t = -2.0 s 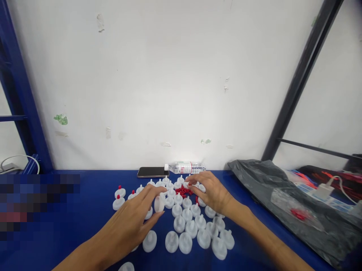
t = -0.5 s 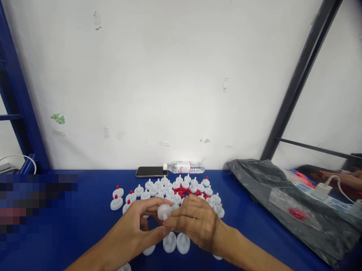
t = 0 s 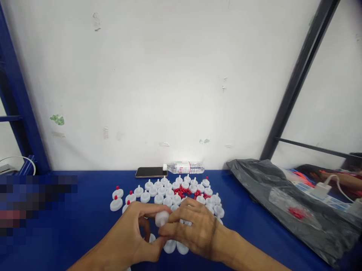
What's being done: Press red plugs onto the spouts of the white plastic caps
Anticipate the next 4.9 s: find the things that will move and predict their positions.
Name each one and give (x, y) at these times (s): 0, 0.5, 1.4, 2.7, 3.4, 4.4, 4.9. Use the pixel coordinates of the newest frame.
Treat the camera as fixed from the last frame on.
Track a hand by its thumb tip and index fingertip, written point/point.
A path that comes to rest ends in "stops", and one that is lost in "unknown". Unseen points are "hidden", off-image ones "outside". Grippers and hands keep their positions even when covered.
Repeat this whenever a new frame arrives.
white plastic cap: (162, 219) (167, 220) (214, 185) stops
white plastic cap: (152, 239) (152, 239) (152, 239) (156, 224) (146, 184) (162, 212) (163, 207)
right hand: (169, 234)/(161, 230) (173, 229)/(166, 228) (213, 180)/(214, 180) (187, 199)/(185, 197) unknown

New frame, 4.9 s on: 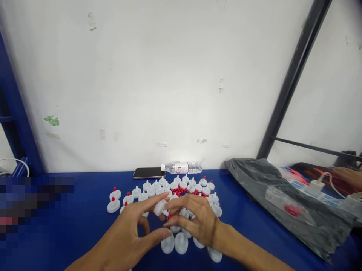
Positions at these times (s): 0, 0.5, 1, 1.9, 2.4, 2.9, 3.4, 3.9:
white plastic cap: (161, 208) (154, 209) (153, 212) (158, 231) stops
white plastic cap: hidden hidden hidden hidden hidden (151, 218) (159, 206) (163, 206)
small red plug: (169, 217) (160, 216) (159, 220) (158, 222) stops
left hand: (169, 224)/(166, 195) (165, 215)/(165, 200) (166, 219)/(166, 207) (157, 221)/(165, 222) unknown
right hand: (168, 223)/(164, 211) (172, 213)/(160, 210) (180, 196)/(170, 193) (186, 196)/(181, 198) (186, 190)/(184, 193) (182, 188)/(179, 188) (170, 213)/(164, 212) (169, 214)/(166, 210)

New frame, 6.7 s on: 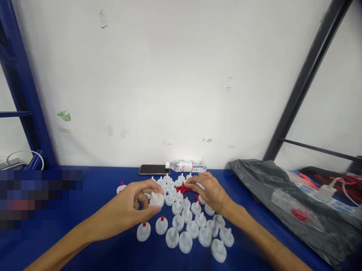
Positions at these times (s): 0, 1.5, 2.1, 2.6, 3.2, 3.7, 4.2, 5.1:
white plastic cap: hidden (163, 197) (120, 167) (128, 170) (130, 185) hidden hidden (133, 185)
white plastic cap: (142, 187) (142, 187) (142, 187) (142, 187) (142, 187) (144, 189) (148, 191) (159, 196)
right hand: (188, 185)/(186, 186) (182, 214)/(167, 203) (190, 189)/(181, 183) (188, 187)/(181, 185) (190, 188)/(183, 192) (189, 191)/(183, 194) (187, 195)/(182, 195) (187, 190)/(186, 192)

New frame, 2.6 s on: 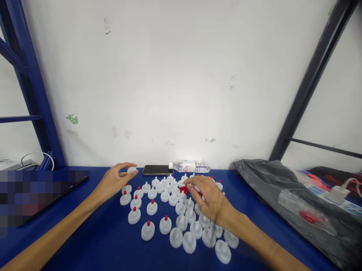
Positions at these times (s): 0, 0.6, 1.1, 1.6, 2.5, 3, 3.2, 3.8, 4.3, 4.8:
white plastic cap: (132, 171) (135, 185) hidden hidden (137, 185) stops
white plastic cap: (146, 188) (146, 188) (147, 189) (152, 191) (162, 196) (166, 200) (168, 203) (172, 203) (173, 206) (230, 179)
left hand: (140, 170)/(137, 167) (143, 177)/(142, 182) (150, 186)/(150, 187) unknown
right hand: (191, 187)/(184, 185) (193, 189)/(186, 192) (192, 191)/(187, 194) (190, 195)/(186, 195) (190, 190)/(189, 193) (180, 205)/(175, 202) (179, 207)/(175, 206) (178, 217)/(171, 212) (181, 216)/(171, 216) (228, 174)/(227, 175)

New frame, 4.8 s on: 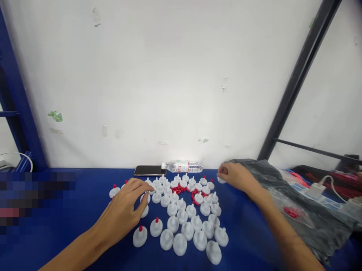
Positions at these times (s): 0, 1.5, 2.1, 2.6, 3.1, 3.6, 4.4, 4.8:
white plastic cap: (222, 178) hidden hidden hidden hidden hidden (218, 192) (218, 192)
white plastic cap: hidden (147, 195) (140, 186) (146, 194) (148, 193) (148, 196) (161, 202) (162, 202)
left hand: (147, 194)/(155, 193) (147, 191)/(148, 193) (146, 182)/(148, 179) (155, 194)/(156, 189) (151, 196)/(160, 186) (152, 200)/(162, 191) (167, 206)/(168, 192) (167, 206)/(168, 191)
right hand: (220, 174)/(219, 175) (196, 205)/(195, 205) (200, 208)/(199, 205) (201, 205)/(201, 207) (203, 201)/(205, 204) unknown

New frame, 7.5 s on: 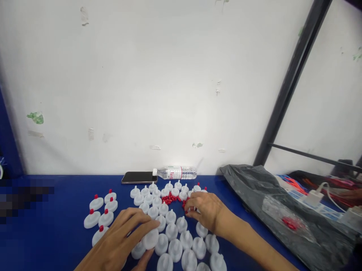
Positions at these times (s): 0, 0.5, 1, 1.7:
white plastic cap: (150, 239) hidden hidden (167, 221)
right hand: (188, 215)/(185, 214) (189, 216)/(183, 216) (186, 209)/(184, 210) (180, 220)/(176, 219)

